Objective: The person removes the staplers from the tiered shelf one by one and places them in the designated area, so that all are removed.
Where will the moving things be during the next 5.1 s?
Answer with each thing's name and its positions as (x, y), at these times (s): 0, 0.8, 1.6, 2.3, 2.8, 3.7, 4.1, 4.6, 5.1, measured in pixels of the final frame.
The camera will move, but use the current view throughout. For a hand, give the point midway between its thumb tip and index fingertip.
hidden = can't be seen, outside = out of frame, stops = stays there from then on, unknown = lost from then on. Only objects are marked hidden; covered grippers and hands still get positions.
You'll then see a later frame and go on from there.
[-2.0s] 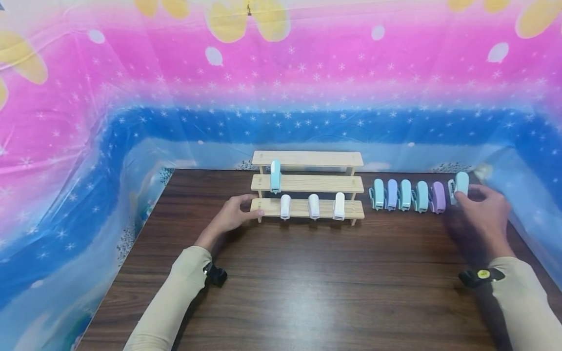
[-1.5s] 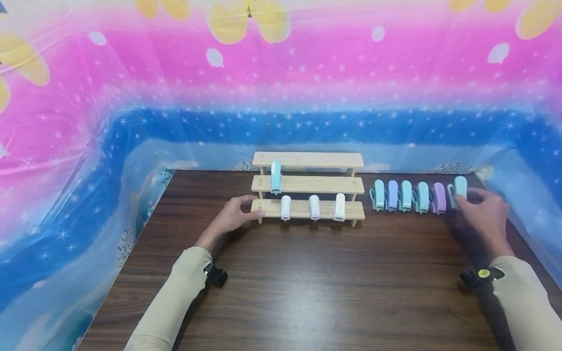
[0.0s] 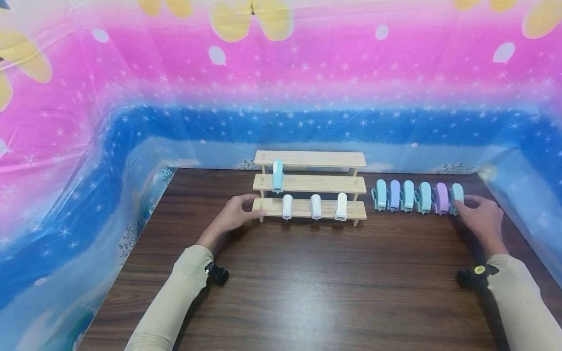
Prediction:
right hand: (447, 197) (439, 185) (396, 177) (345, 174) (312, 174) (277, 178) (273, 177) stops

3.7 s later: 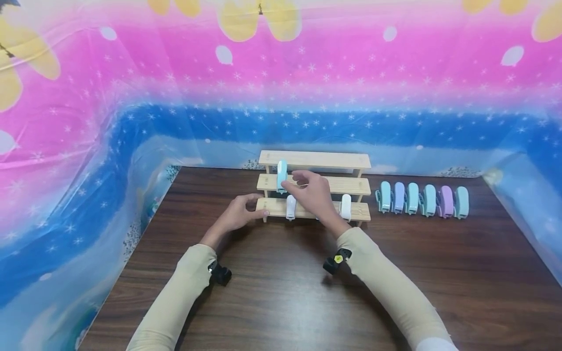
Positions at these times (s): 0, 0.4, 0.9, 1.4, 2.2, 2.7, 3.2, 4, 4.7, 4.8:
mint green stapler: (282, 175) (282, 175) (282, 176) (282, 176) (284, 175) (293, 174) (303, 173) (325, 173) (354, 173) (360, 172)
right hand: (282, 178) (278, 177) (276, 178) (275, 178) (279, 178) (286, 178) (295, 176) (317, 175) (345, 175) (351, 174)

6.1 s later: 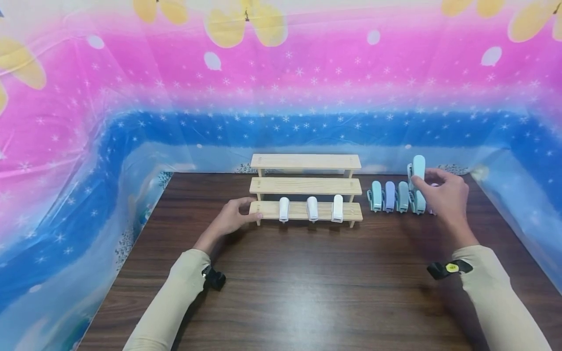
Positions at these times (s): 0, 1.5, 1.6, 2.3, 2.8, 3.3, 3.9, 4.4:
mint green stapler: (418, 171) (467, 182) (467, 182) (474, 192) (468, 196) stops
right hand: (406, 173) (451, 184) (452, 184) (461, 194) (456, 197) (455, 199) (455, 199) (458, 193)

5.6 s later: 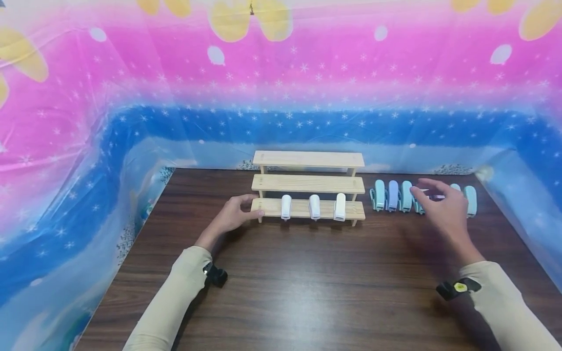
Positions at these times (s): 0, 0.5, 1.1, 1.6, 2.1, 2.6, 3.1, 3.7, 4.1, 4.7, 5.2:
white stapler: (340, 207) (340, 207) (340, 207) (340, 207) (340, 206) (340, 206) (339, 205) (338, 206) (339, 205) (348, 203) (360, 204)
right hand: (403, 184) (376, 189) (346, 200) (335, 203) (332, 204) (331, 204) (330, 206) (330, 206) (330, 207) (340, 204) (352, 204)

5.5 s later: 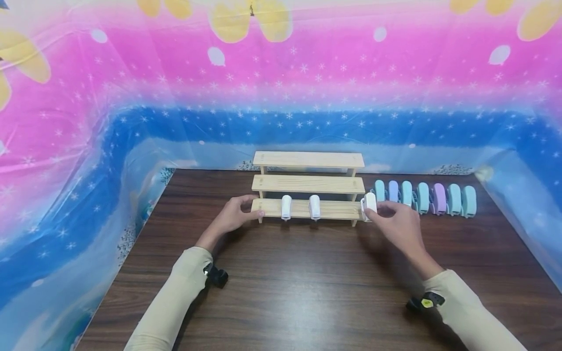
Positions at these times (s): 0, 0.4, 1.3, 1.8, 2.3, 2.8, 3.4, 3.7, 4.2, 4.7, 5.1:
white stapler: (370, 206) (380, 208) (395, 217) (396, 221) stops
right hand: (361, 205) (371, 207) (385, 215) (387, 220) (386, 222) (389, 213) (370, 204) (350, 204) (325, 202) (311, 201) (307, 205)

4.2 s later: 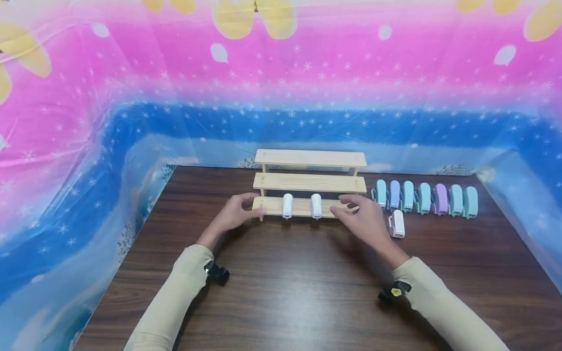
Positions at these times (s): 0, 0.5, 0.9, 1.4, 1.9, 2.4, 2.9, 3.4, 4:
white stapler: (316, 206) (316, 206) (315, 205) (316, 205) (315, 205) (314, 205) (319, 204) (328, 202) (345, 200)
right hand: (327, 201) (312, 200) (309, 203) (308, 204) (308, 205) (308, 205) (313, 205) (321, 204) (337, 200)

